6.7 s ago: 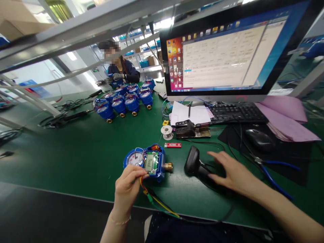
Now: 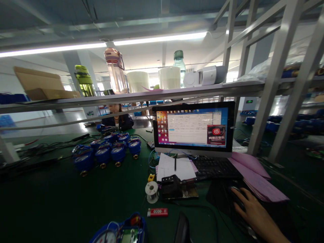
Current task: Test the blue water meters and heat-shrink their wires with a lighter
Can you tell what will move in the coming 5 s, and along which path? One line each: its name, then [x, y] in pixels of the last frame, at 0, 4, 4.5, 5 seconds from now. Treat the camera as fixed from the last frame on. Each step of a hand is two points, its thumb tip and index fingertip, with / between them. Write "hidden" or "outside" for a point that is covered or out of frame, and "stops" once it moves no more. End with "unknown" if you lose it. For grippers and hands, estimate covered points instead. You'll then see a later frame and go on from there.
black computer mouse: [238, 196] [229, 200] stops

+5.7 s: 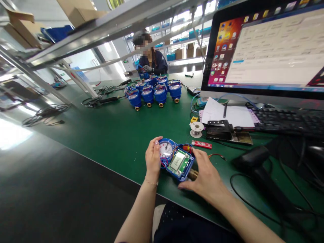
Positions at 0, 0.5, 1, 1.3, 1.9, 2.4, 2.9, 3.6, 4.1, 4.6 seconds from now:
blue water meter: [176, 159] [178, 173] [177, 175] [177, 176] [178, 175] [179, 176] [179, 176] [182, 175] stops
red lighter: [202, 144] [202, 144] [202, 144] [202, 144] [202, 144] [202, 144] [202, 144] [198, 144] [222, 170] [218, 183]
left hand: [158, 141]/[161, 139] [177, 142]/[179, 147] [177, 161]/[177, 161] [179, 161]/[179, 162] [178, 162]/[178, 164] [178, 162]/[177, 165] [180, 163]/[180, 166] [181, 164]/[180, 167] [189, 168]/[189, 171] [188, 168]/[189, 170]
right hand: [182, 181]/[191, 148] [194, 185]/[194, 174] [181, 158]/[178, 158] [181, 159]/[177, 157] [185, 159]/[186, 163] [189, 162]/[191, 165] [188, 163]/[188, 166] [201, 146]/[201, 145] [218, 158]/[210, 171] [211, 163]/[220, 196]

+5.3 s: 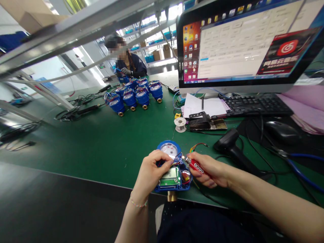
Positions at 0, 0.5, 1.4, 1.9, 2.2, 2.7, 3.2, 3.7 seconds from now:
right hand: [189, 155]/[198, 174] [187, 153]/[196, 170] [186, 153]/[194, 168] [184, 152]/[191, 168] stops

